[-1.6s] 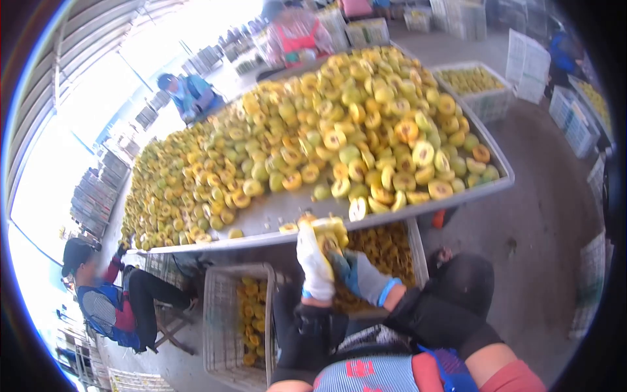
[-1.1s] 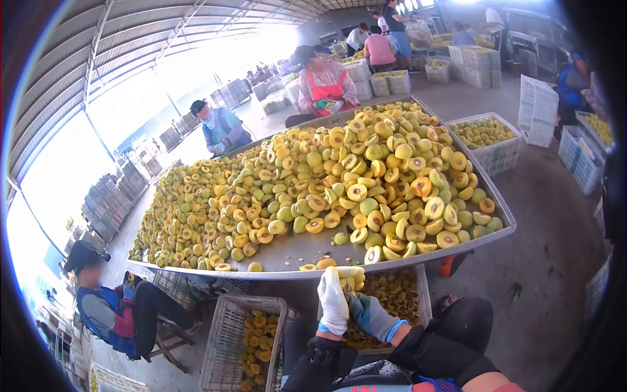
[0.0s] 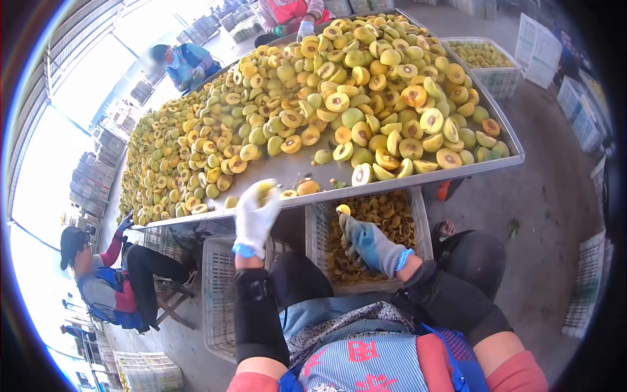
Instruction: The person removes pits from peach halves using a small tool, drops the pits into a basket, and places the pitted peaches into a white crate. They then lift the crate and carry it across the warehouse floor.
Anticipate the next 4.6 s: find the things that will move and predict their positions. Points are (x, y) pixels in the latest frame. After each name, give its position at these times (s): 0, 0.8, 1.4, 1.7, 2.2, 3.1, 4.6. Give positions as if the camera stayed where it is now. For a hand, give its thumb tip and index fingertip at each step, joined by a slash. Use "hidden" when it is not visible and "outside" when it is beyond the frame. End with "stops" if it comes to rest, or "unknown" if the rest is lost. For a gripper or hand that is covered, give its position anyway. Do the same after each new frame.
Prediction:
small metal pitting tool: (344, 215) (349, 198) (363, 173) (345, 184) (354, 185) (332, 189) hidden
orange-yellow peach half: (309, 187) (309, 187) (311, 153) (312, 169) (203, 220) hidden hidden
left hand: (275, 195)/(270, 187) (310, 167)/(303, 153) (320, 158)/(313, 144) (288, 163)/(307, 149) (217, 216)/(215, 215) (273, 153)/(282, 149) (300, 192)/(306, 180)
right hand: (343, 219)/(342, 238) (351, 205)/(347, 230) (363, 181)/(358, 201) (343, 190)/(334, 199) (347, 195)/(340, 202) (329, 198)/(328, 200) (339, 209)/(334, 229)

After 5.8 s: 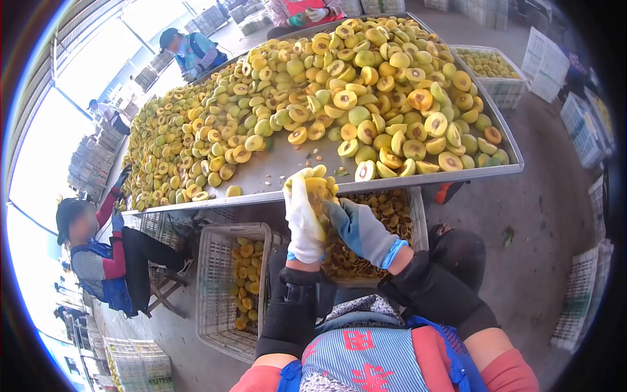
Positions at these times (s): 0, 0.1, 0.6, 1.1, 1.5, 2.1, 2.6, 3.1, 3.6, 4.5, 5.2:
small metal pitting tool: (333, 201) (332, 202) (333, 213) (333, 210) (334, 208) (334, 205) (334, 208) (325, 215) (333, 210) (346, 200) (321, 199)
yellow peach half: (317, 193) (318, 193) (327, 187) (322, 195) (324, 198) (323, 204) (322, 207) (334, 206) (345, 213) hidden hidden
left hand: (297, 177)/(310, 171) (296, 178)/(310, 172) (308, 183)/(319, 175) (308, 178)/(324, 173) (305, 188)/(321, 180) (304, 188)/(315, 180) (308, 200)/(314, 179) (313, 185)/(340, 190) (330, 185)/(351, 202) (203, 219)/(189, 220) (287, 167)/(284, 160)
right hand: (326, 206)/(324, 214) (327, 207)/(326, 212) (338, 196)/(346, 236) (332, 205)/(324, 230) (328, 221)/(319, 222) (335, 213)/(327, 239) (336, 213)/(327, 247) (336, 213)/(332, 251) (340, 220)/(342, 258) (354, 205)/(348, 239) (325, 211)/(317, 222)

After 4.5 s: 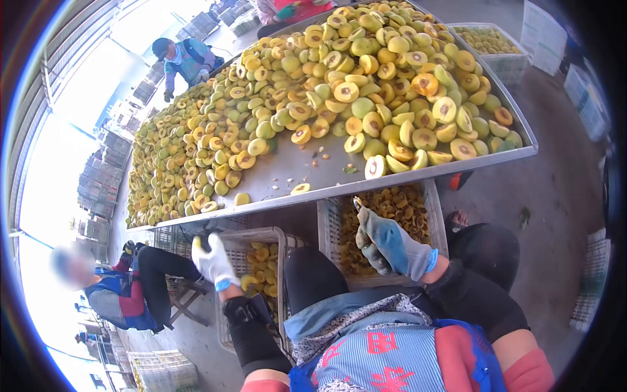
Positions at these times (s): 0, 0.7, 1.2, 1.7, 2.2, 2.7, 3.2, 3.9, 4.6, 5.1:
small metal pitting tool: (358, 204) (331, 204) (346, 187) (344, 198) (344, 204) (345, 208) (342, 213) (342, 221) (365, 228) (381, 205)
yellow peach half: hidden hidden (336, 180) (334, 192) (337, 196) (336, 203) (337, 203) (351, 210) (223, 227) hidden
left hand: (213, 233)/(199, 234) (294, 170)/(289, 162) (323, 167)/(325, 156) (306, 176)/(328, 165) (317, 180)/(337, 172) (311, 185)/(326, 179) (317, 194)/(330, 176) (331, 188)/(355, 196) (233, 219)/(228, 217) (368, 141)/(353, 137)
right hand: (366, 209)/(363, 244) (336, 216)/(330, 228) (345, 197)/(340, 198) (341, 207)/(334, 207) (342, 214)/(339, 216) (343, 215)/(337, 224) (346, 205)/(341, 246) (349, 221)/(356, 258) (365, 235)/(374, 236) (379, 211)/(393, 212)

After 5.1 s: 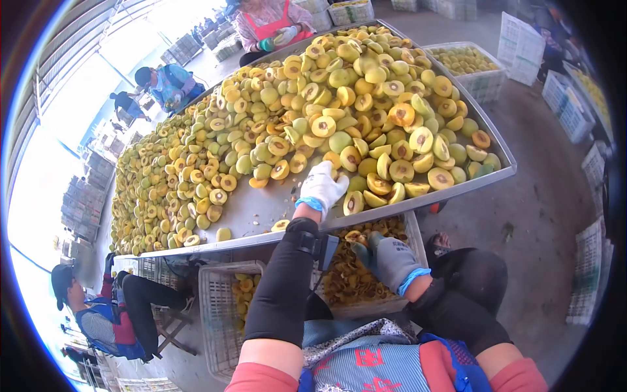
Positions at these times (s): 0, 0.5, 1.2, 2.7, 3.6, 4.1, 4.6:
small metal pitting tool: (360, 240) (351, 223) (341, 226) (330, 280) (349, 223) (331, 226) (327, 237)
yellow peach half: (334, 173) (336, 214) (327, 224) (334, 250) hidden hidden hidden
orange-yellow peach half: hidden hidden hidden hidden hidden (313, 213) (321, 231)
left hand: (345, 177)/(331, 173) (330, 213)/(331, 198) (307, 213)/(317, 199) (323, 227)/(340, 245) (290, 164)/(283, 163) (302, 197)/(307, 189) (286, 217)/(318, 205)
right hand: (358, 246)/(372, 246) (347, 232)/(345, 232) (339, 235)/(335, 237) (329, 266)/(342, 298) (356, 223)/(346, 259) (335, 237)/(326, 240) (329, 245)/(327, 248)

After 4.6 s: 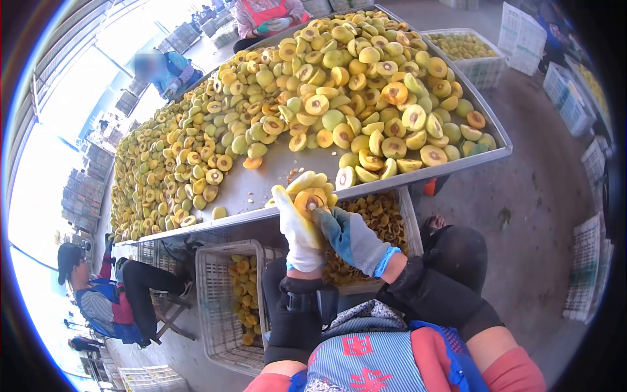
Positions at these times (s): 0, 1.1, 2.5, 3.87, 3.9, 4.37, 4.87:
small metal pitting tool: (316, 209) (312, 254) (326, 205) (316, 214) (315, 215) (313, 212) hidden
orange-yellow peach half: (311, 203) (289, 216) hidden hidden hidden hidden hidden
yellow peach half: hidden hidden (274, 151) (309, 206) (309, 207) (302, 206) (302, 205)
left hand: (276, 188)/(308, 177) (261, 194)/(280, 203) (227, 205)/(217, 198) (287, 197)/(307, 189) (284, 199)/(307, 189) (286, 197)/(299, 183) (291, 200)/(299, 193)
right hand: (318, 215)/(317, 221) (321, 252)/(333, 281) (329, 213)/(320, 218) (314, 224)/(307, 228) (313, 225)/(306, 229) (315, 224)/(308, 231) (317, 220)/(297, 220)

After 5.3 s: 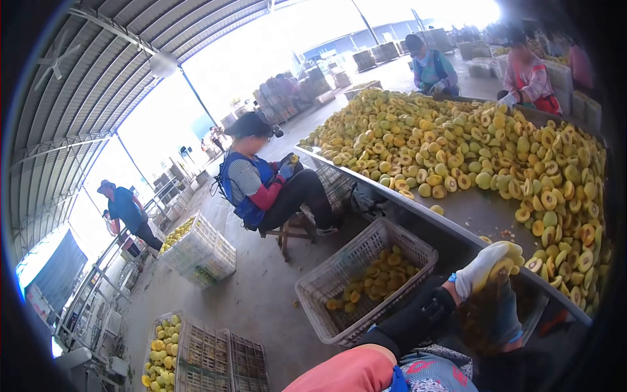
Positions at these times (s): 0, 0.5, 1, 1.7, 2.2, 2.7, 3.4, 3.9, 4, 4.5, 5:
small metal pitting tool: hidden hidden hidden (529, 288) (532, 269) (518, 279) (519, 291) (540, 272) (540, 271) (528, 277) (543, 275)
yellow peach half: (503, 267) (508, 269) (404, 238) hidden hidden hidden hidden hidden hidden hidden hidden
yellow peach half: hidden hidden hidden (528, 219) (534, 260) (523, 269) (436, 225) hidden hidden hidden hidden
yellow peach half: hidden hidden hidden hidden hidden hidden (554, 231) (549, 228) (546, 230) (467, 238) hidden
left hand: (508, 245)/(518, 252) (508, 246)/(513, 262) (416, 233)/(416, 233) (530, 222)/(528, 211) (534, 235)/(542, 249) (523, 240)/(532, 257) (450, 228)/(445, 224) (540, 237)/(539, 223) (537, 238)/(536, 226) (451, 228)/(449, 228) (552, 234)/(550, 219)
right hand: (500, 280)/(486, 274) (488, 306)/(488, 288) (490, 308)/(492, 312) (525, 288)/(526, 292) (530, 273)/(522, 278) (517, 282)/(505, 283) (526, 289)/(504, 311) (540, 280)/(526, 282) (538, 280)/(526, 280) (525, 282)/(519, 280) (539, 278)/(531, 278)

